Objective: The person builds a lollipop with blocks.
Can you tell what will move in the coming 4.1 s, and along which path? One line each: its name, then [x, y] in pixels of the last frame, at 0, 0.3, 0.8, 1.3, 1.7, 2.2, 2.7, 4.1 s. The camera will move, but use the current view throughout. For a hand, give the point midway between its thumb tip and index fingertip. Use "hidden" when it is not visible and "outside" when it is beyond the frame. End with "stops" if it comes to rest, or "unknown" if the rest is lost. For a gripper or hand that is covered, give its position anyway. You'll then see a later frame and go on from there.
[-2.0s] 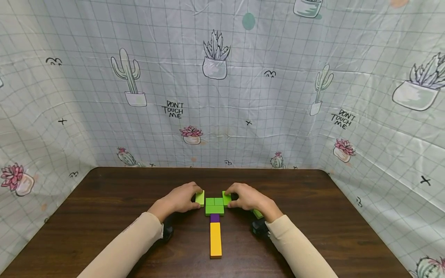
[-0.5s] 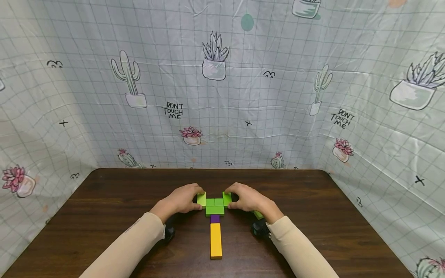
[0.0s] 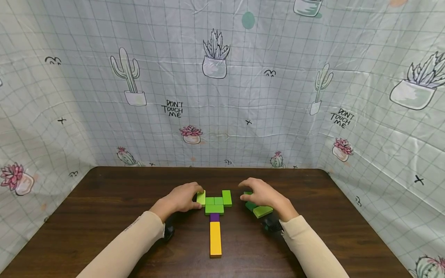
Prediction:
small green cube: [248, 195] [248, 195] [247, 196] [246, 195] [244, 195] [235, 190] [218, 191] [209, 194]
right hand: [241, 191] [246, 194] [244, 194] [243, 193] [242, 193] [233, 189] [217, 190] [212, 190]

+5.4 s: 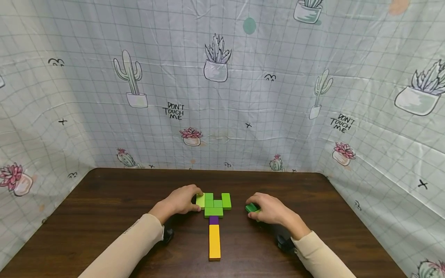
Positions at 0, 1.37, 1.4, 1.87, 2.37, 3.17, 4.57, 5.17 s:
small dark green cube: [251, 208] [245, 206] [244, 206] [238, 198] [223, 195] [217, 196] stops
right hand: [248, 208] [244, 205] [244, 205] [239, 198] [223, 194] [218, 194] [238, 200] [253, 209]

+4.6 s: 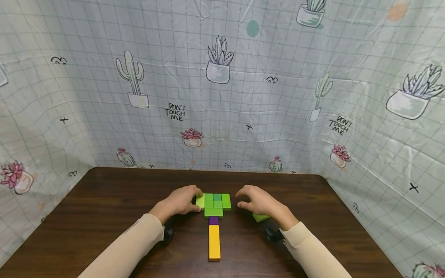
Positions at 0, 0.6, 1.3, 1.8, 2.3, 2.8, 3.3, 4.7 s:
light green rectangular block: [261, 216] [261, 215] [264, 214] [262, 213] [260, 209] [247, 196] [234, 189] [213, 190]
right hand: [238, 200] [253, 210] [262, 214] [261, 212] [260, 208] [248, 195] [235, 187] [214, 188]

